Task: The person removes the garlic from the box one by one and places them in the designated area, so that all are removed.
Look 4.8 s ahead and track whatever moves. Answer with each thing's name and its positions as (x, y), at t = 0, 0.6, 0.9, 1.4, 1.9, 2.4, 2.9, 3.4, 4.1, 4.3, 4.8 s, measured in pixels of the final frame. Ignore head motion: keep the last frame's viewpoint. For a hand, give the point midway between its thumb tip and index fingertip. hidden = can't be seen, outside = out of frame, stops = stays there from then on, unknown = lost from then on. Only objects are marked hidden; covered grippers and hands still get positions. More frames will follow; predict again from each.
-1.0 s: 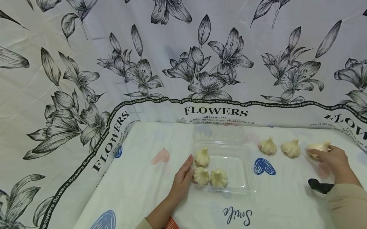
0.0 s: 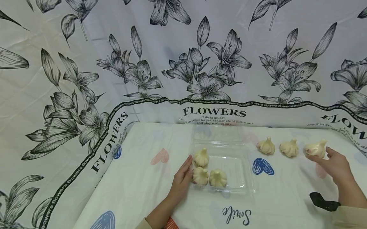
right hand: (319, 151) (306, 152) (295, 152) (278, 149) (257, 153) (241, 161) (222, 174) (216, 182) (213, 180) stops

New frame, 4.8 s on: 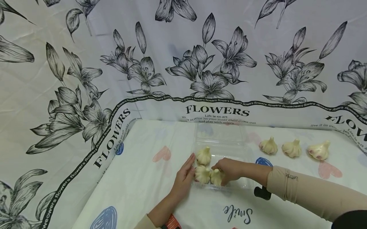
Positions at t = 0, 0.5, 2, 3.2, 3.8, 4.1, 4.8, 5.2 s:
garlic bulb: (217, 177) (217, 177) (222, 173) (238, 168) (251, 164) (261, 162) (272, 158) (271, 164)
right hand: (213, 180) (213, 180) (216, 175) (231, 168) (247, 160) (259, 158) (272, 156) (269, 160)

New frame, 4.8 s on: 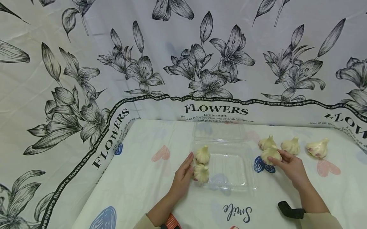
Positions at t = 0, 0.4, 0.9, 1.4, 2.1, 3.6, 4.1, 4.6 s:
right hand: (271, 155) (268, 159) (270, 160) (273, 158) (260, 149) (212, 147) (203, 151) (201, 159)

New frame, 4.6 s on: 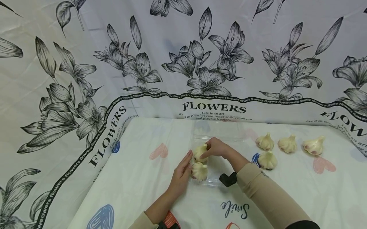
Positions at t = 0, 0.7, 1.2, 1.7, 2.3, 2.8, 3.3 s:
garlic bulb: (201, 153) (200, 153) (200, 152) (201, 151) (210, 149) (221, 146) (231, 144)
right hand: (199, 157) (196, 157) (197, 156) (198, 155) (205, 154) (215, 147) (225, 145)

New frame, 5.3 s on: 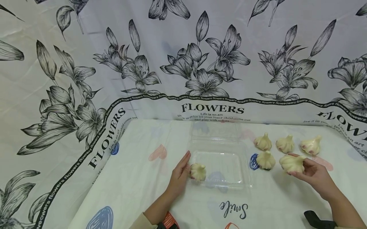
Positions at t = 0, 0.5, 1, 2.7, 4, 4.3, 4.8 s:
right hand: (289, 168) (290, 158) (292, 161) unknown

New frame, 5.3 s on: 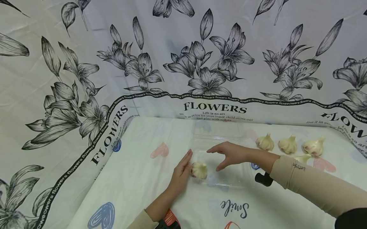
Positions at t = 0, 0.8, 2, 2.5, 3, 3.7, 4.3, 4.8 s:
garlic bulb: (200, 170) (199, 169) (200, 168) (204, 166) (214, 161) (232, 163) (257, 166) (283, 176)
right hand: (207, 162) (194, 171) (194, 173) (197, 169) (207, 162) (226, 162) (254, 165) (279, 173)

